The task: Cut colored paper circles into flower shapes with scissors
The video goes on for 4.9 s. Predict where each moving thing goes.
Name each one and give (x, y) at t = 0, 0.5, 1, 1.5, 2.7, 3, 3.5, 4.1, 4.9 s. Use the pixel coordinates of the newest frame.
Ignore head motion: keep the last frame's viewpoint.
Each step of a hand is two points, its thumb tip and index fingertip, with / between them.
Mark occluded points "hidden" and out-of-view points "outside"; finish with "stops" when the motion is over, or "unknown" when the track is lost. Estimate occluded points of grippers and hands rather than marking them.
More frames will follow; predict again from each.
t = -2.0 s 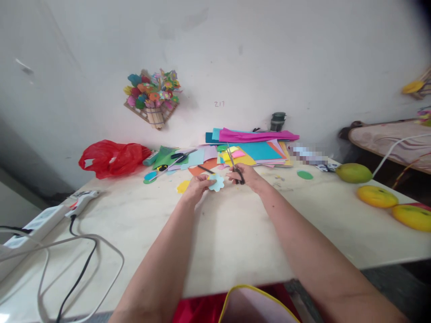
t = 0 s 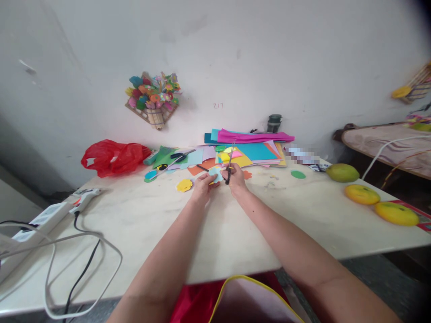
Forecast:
black-handled scissors: (229, 167) (228, 171) (227, 179) (227, 179) (226, 180) stops
left hand: (217, 175)/(215, 176) (209, 173)/(206, 173) stops
right hand: (221, 172)/(225, 166) (222, 172)/(225, 176) (221, 183)/(227, 187) (220, 184)/(226, 187) (219, 186)/(225, 187) stops

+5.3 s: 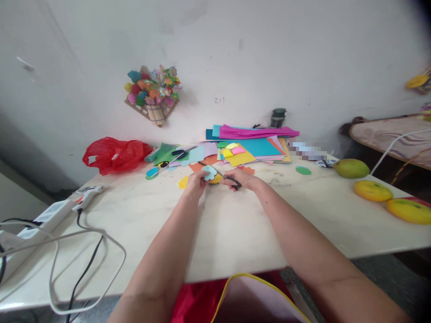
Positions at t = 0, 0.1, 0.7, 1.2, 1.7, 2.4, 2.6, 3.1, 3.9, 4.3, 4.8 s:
right hand: (219, 186)/(226, 184) (219, 186)/(226, 184) (220, 187)/(225, 185) (221, 188)/(225, 186) (221, 187)/(225, 185) (219, 185)/(224, 184) (220, 185)/(224, 184) (219, 185)/(223, 184) (217, 179)/(224, 182) stops

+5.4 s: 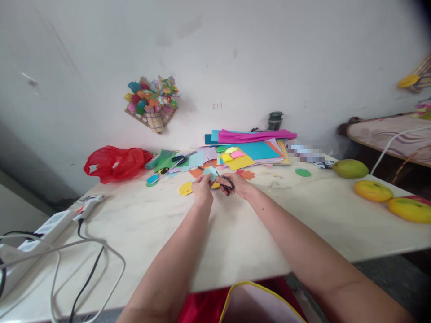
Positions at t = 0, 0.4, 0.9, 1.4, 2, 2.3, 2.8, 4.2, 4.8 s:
light blue paper flower: (211, 174) (211, 174) (211, 174) (215, 176) (222, 185) (218, 181) (212, 174) (208, 174) (208, 174)
black-handled scissors: (223, 179) (222, 179) (223, 180) (234, 167) (228, 171) (228, 170) (228, 170) (224, 181) (225, 178)
left hand: (211, 174)/(209, 178) (211, 174)/(208, 177) (211, 173)/(208, 177) (214, 176)/(209, 179) (222, 185)/(218, 186) (219, 182)/(218, 180) (212, 177)/(210, 176) (209, 175)/(205, 175) (208, 175)/(204, 175)
right hand: (214, 178)/(220, 184) (213, 178)/(220, 184) (213, 180)/(219, 183) (224, 170)/(229, 170) (224, 180)/(223, 172) (222, 178)/(223, 170) (220, 176)/(224, 172) (216, 185)/(222, 187) (217, 180)/(224, 185)

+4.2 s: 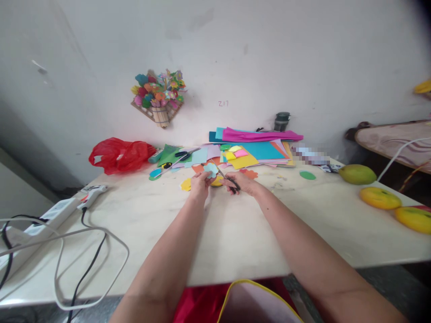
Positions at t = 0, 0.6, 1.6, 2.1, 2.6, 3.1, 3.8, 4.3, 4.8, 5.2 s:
black-handled scissors: (227, 179) (228, 176) (240, 175) (240, 168) (232, 173) (228, 179) stops
right hand: (218, 182)/(224, 184) (220, 178)/(226, 182) (231, 174)/(235, 176) (232, 166)/(234, 172) (226, 172)/(229, 179) (220, 184)/(228, 186) stops

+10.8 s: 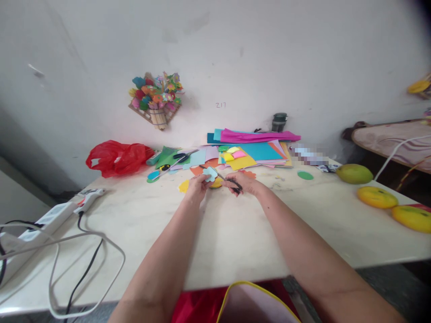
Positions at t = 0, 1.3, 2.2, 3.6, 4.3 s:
black-handled scissors: (228, 180) (226, 179) (220, 178) stops
right hand: (220, 186)/(227, 187) (219, 182)/(225, 185) (215, 175)/(215, 184) stops

